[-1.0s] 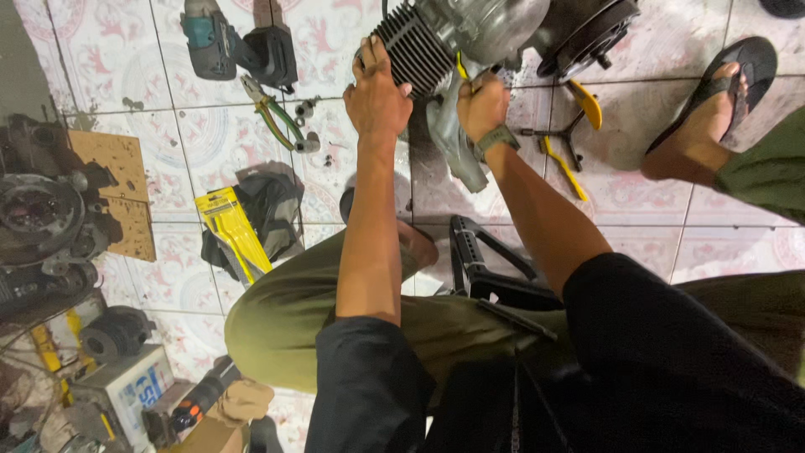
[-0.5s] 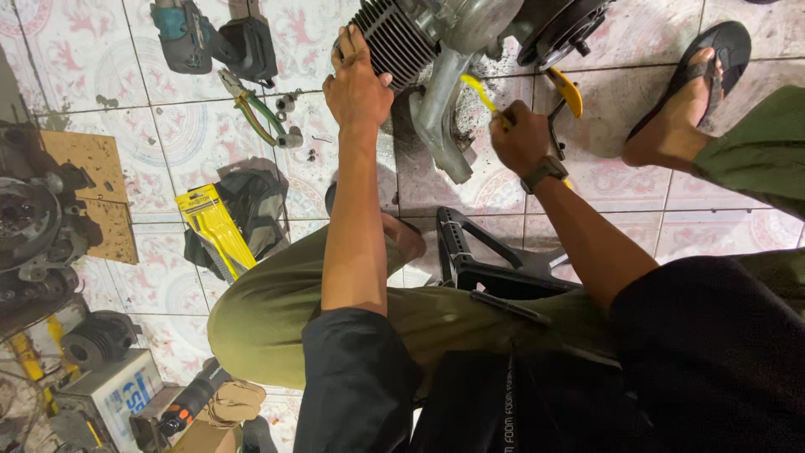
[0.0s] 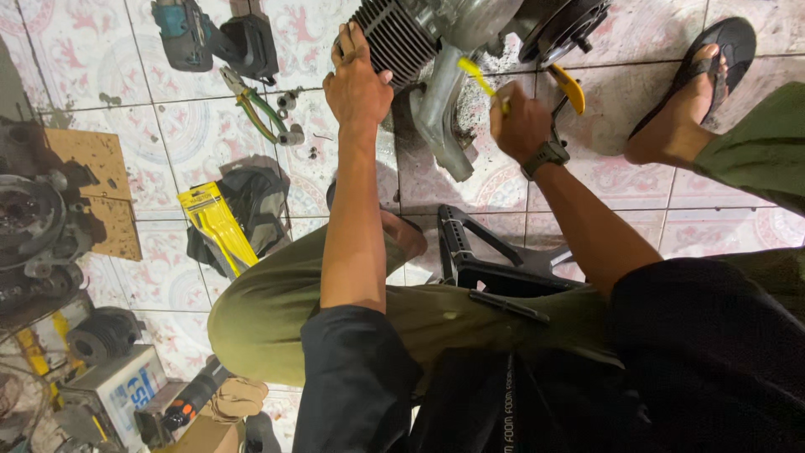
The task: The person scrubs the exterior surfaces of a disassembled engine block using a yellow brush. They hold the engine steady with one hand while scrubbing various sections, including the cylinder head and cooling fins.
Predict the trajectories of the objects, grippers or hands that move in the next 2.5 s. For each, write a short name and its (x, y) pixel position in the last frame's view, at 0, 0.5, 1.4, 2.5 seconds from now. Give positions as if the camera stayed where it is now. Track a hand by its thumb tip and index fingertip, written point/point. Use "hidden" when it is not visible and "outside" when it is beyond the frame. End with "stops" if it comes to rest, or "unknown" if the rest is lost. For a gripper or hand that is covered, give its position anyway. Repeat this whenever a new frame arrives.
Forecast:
yellow scrub brush: (484, 83) (484, 76) (470, 101) (467, 125)
right hand: (495, 101)/(499, 101) (498, 92)/(501, 96) (485, 108)/(488, 112) (491, 112)/(498, 121)

